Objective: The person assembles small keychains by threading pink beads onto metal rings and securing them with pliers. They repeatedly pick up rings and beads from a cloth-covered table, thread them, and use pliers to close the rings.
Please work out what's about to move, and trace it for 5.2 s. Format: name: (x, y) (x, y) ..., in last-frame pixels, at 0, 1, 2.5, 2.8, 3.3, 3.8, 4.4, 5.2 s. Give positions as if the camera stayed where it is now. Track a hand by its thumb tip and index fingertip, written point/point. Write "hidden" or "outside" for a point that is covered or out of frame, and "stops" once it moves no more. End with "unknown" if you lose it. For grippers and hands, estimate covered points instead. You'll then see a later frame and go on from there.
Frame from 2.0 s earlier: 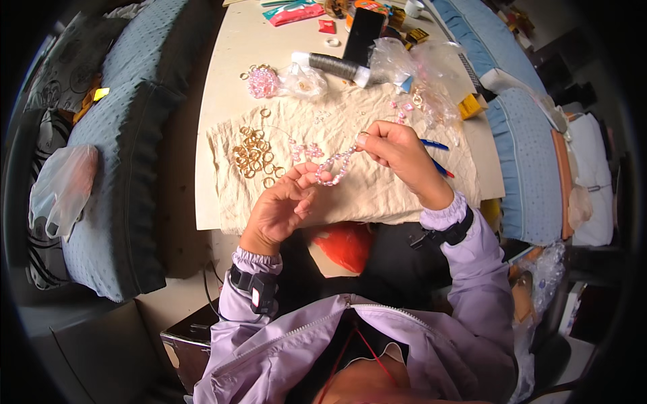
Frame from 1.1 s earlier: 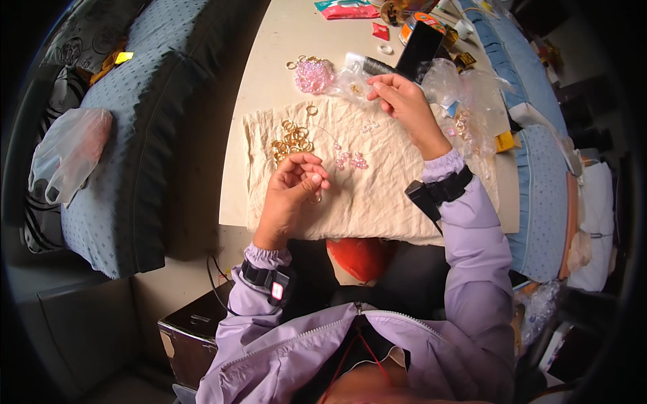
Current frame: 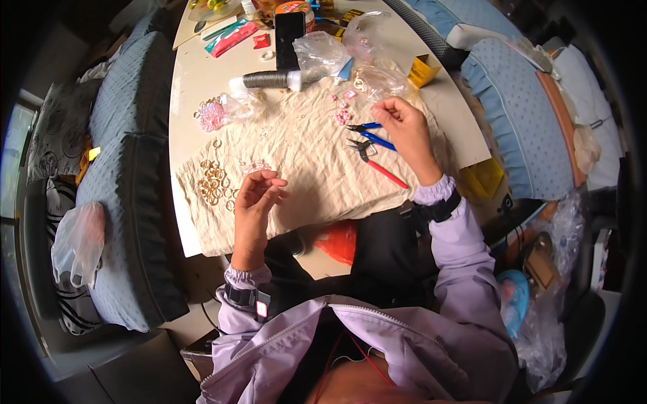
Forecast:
thin beading wire: (370, 107) hidden (278, 152) (292, 148) (306, 146) (277, 158) (314, 100) (327, 115)
left hand: (275, 185)/(273, 174) (253, 195)/(253, 191) (237, 171)/(236, 168) (237, 171)/(236, 168) (232, 165)/(230, 163) (273, 163)/(272, 158) (244, 147)/(241, 145) (258, 173)/(245, 158)
right hand: (373, 110)/(373, 111) (385, 137)/(385, 121) (289, 148)/(290, 142) (300, 146)/(301, 141) (316, 144)/(315, 141) (280, 157)/(283, 150) (315, 97)/(319, 95) (334, 119)/(340, 115)

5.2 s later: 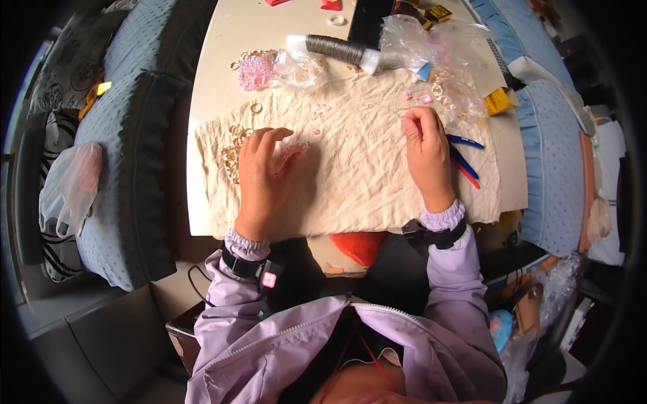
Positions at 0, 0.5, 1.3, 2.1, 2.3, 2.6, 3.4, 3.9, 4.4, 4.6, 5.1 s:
thin beading wire: (396, 113) (381, 122) (385, 113) hidden hidden hidden hidden hidden hidden hidden hidden
left hand: (298, 154)/(289, 135) (294, 154)/(286, 134) (246, 223)/(246, 215) (315, 293)/(322, 276) (328, 309)/(339, 289) (328, 307)/(334, 291) (269, 240)/(284, 233) (244, 304)/(254, 299) (191, 357)/(190, 350) (209, 351)/(205, 344) (274, 368)/(270, 361)
right hand: (403, 120)/(411, 117) (386, 127)/(393, 123) (393, 118)/(394, 112) (479, 223)/(482, 213) (475, 236)/(479, 226) (499, 256)/(503, 245) (527, 345)/(531, 340) (551, 327)/(568, 279) (406, 247)/(398, 233) (423, 235)/(417, 224) (443, 195)/(435, 180)

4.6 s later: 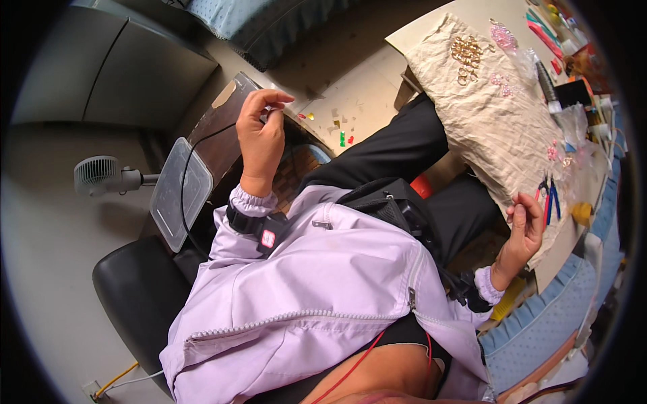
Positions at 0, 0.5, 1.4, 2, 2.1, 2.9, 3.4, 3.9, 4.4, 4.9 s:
left hand: (274, 111)/(286, 100) (262, 207)/(264, 200) (319, 165)/(315, 166) (447, 82)/(453, 69) (449, 78)/(452, 70) (458, 67)/(465, 66) (458, 60)/(463, 59) (445, 37)/(453, 36) (448, 53)/(460, 60) (452, 68)/(462, 74)
right hand: (518, 205)/(520, 194) (536, 202)/(538, 191) (422, 242)/(428, 221) (489, 260)/(491, 252) (489, 268)/(491, 262) (433, 371)/(435, 368) (387, 388)/(389, 385) (412, 385)/(414, 383) (415, 360)/(420, 360) (414, 368)/(416, 362)

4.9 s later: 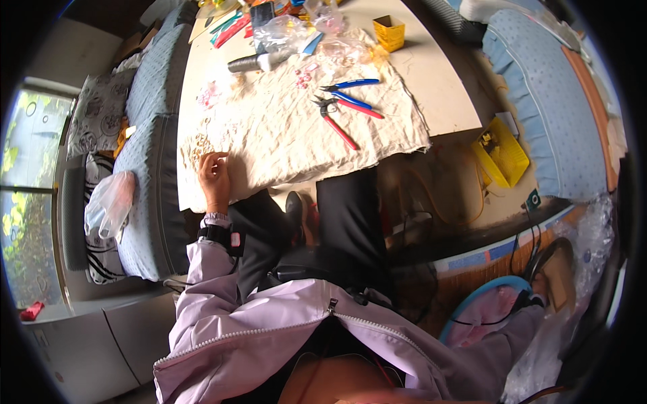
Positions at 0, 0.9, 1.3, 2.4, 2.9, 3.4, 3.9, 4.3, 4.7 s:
left hand: (220, 161)/(225, 155) (222, 154)/(224, 143) (236, 146)/(242, 136) (232, 148)/(235, 146) (229, 150)/(233, 147) (223, 138)/(229, 126) (224, 117)/(229, 105) (245, 119)/(248, 109) (253, 120)/(254, 112)
right hand: (534, 282)/(530, 276) (561, 255)/(565, 246) (297, 106)/(310, 104) (351, 131)/(349, 126) (331, 152)/(324, 147) (271, 107)/(273, 105) stops

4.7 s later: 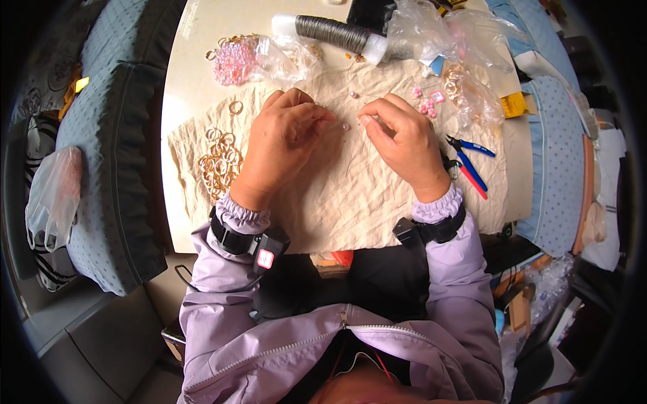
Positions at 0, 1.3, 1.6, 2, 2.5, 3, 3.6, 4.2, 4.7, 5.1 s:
thin beading wire: (354, 117) (353, 117) (350, 113) (353, 104) (340, 124) (335, 111) (331, 119) stops
small clear bead: hidden hidden hidden hidden (333, 127) (309, 113) (323, 122) stops
left hand: (319, 127)/(326, 117) (337, 123)/(334, 116) (331, 115)/(333, 110) (304, 117)/(313, 105) (330, 133)/(329, 130) (289, 114)/(298, 109) (311, 129)/(314, 117) stops
right hand: (369, 119)/(365, 113) (362, 117)/(366, 115) (360, 112)/(362, 109) (365, 109)/(366, 105) (352, 126)/(352, 119) (347, 112)/(350, 104) (341, 117)/(347, 112) stops

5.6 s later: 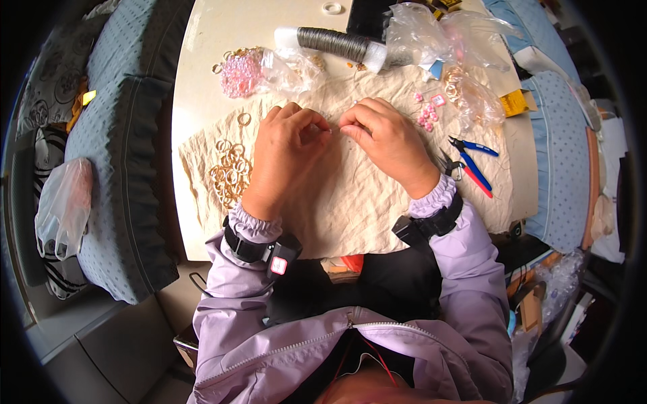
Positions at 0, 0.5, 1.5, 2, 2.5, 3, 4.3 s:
thin beading wire: (336, 128) (338, 127) (334, 128) (335, 128) (337, 129) (334, 131) (404, 111)
left hand: (321, 138)/(322, 127) (322, 138)/(321, 129) (319, 139)/(320, 130) (320, 138)/(319, 130) (326, 139)/(324, 129) (328, 137)/(325, 129) (296, 98)/(293, 94)
right hand: (346, 128)/(351, 124) (347, 126)/(354, 123) (344, 126)/(350, 123) (343, 127)/(350, 123) (344, 127)/(351, 123) (342, 133)/(344, 123) (400, 90)/(399, 87)

